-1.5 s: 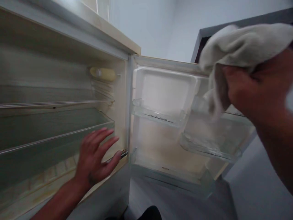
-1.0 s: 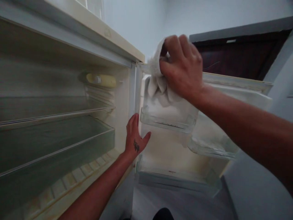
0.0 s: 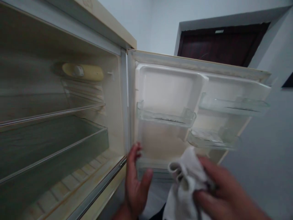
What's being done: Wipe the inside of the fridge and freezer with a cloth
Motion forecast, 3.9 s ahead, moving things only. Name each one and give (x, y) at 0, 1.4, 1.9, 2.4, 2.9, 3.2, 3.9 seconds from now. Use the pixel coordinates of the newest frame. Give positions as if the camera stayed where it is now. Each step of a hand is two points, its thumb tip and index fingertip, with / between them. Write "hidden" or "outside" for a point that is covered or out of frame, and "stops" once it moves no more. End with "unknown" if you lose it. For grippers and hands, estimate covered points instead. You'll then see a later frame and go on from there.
white cleaning cloth: (185, 183) outside outside (148, 209) outside outside (153, 217)
left hand: (150, 166)/(137, 148) (139, 218)/outside unknown
right hand: (189, 185)/(181, 161) (175, 193)/(168, 198) (166, 214)/(163, 214) (171, 204)/(167, 188) (165, 210)/(161, 209) (170, 191)/(158, 204) (163, 208)/(156, 206)

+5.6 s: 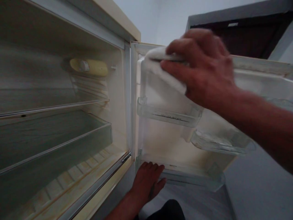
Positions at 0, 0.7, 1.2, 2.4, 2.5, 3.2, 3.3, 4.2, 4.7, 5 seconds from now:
white cleaning cloth: (164, 67) (167, 55) (170, 47) (170, 83) (160, 79) (172, 105) (177, 102) (237, 70) (239, 78) (239, 84)
left hand: (164, 181)/(164, 170) (164, 179)/(159, 176) (164, 179)/(160, 176) (164, 179)/(159, 176) (164, 179)/(159, 176) (164, 177)/(159, 175) (163, 176)/(159, 175) (162, 174)/(157, 174) (164, 175)/(157, 176) (164, 174)/(157, 175)

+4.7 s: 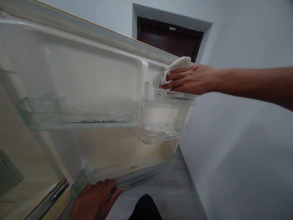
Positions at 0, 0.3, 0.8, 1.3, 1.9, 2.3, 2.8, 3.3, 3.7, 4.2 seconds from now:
white cleaning cloth: (170, 75) (171, 80) (172, 89) (165, 88) (156, 110) (167, 108) (155, 107) (90, 154) (109, 161) (123, 173)
left hand: (121, 188)/(114, 193) (122, 186)/(114, 191) (123, 184)/(115, 189) (122, 185)/(114, 190) (123, 185)/(113, 190) (124, 184)/(115, 190) (125, 184)/(115, 190) (124, 187)/(117, 189) (123, 190)/(119, 181) (120, 197)/(120, 189)

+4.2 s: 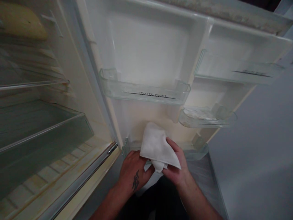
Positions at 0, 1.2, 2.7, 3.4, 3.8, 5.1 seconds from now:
white cleaning cloth: (158, 147) (149, 132) (184, 131) (192, 136) (181, 143) (163, 151)
left hand: (153, 165)/(153, 159) (146, 161)/(145, 158) (146, 160)/(142, 158) (146, 159)/(142, 157) (146, 159)/(141, 158) (141, 162)/(134, 157)
right hand: (165, 139)/(156, 139) (158, 142)/(146, 141) (190, 135)/(180, 128) (193, 144)/(192, 142) (181, 148)/(178, 146) (167, 151)/(162, 152)

